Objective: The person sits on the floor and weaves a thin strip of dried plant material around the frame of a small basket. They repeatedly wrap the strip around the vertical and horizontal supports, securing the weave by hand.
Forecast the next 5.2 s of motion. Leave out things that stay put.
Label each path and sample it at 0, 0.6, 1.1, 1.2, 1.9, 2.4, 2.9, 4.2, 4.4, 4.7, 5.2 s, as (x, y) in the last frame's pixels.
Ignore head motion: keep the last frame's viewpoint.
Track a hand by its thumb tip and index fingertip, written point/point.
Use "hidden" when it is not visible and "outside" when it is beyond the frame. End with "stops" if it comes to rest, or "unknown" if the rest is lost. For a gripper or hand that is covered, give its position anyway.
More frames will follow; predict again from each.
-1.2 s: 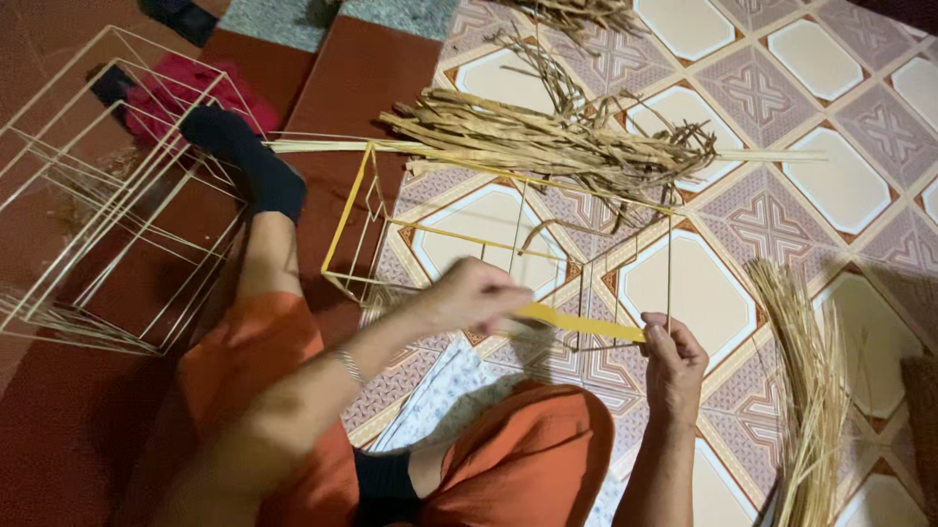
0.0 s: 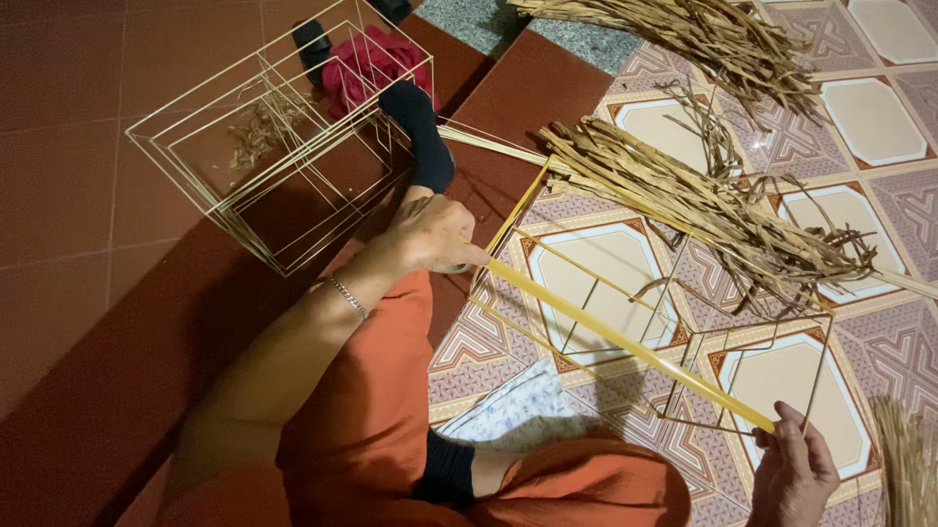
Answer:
rectangular wire basket frame with yellow taped edges: (645, 315) (660, 296) (659, 309) (654, 311) (641, 304) (647, 306) (657, 310) (661, 302) (662, 302) (668, 304) (671, 301)
roll of yellow tape: (451, 259) (448, 292) (446, 301) (440, 301) (435, 266) (444, 305) (455, 309) (476, 359) (468, 345) (470, 354) (469, 353)
left hand: (482, 260)/(453, 254) (507, 327)/(504, 316) (504, 339)/(500, 332) (500, 336)/(497, 326) (492, 313)/(478, 307) (498, 346)/(510, 337) (508, 343)/(502, 339) (497, 321)/(504, 288) (497, 267)/(507, 276) (522, 235)/(538, 242) (529, 241)/(527, 256)
right hand: (789, 426)/(782, 415) (828, 401)/(848, 400) (706, 376)/(712, 369) (698, 377)/(706, 369) (804, 405)/(809, 403) (766, 394)/(793, 370) (656, 372)/(660, 356) (530, 342)/(530, 327) (531, 342)/(532, 337) stops

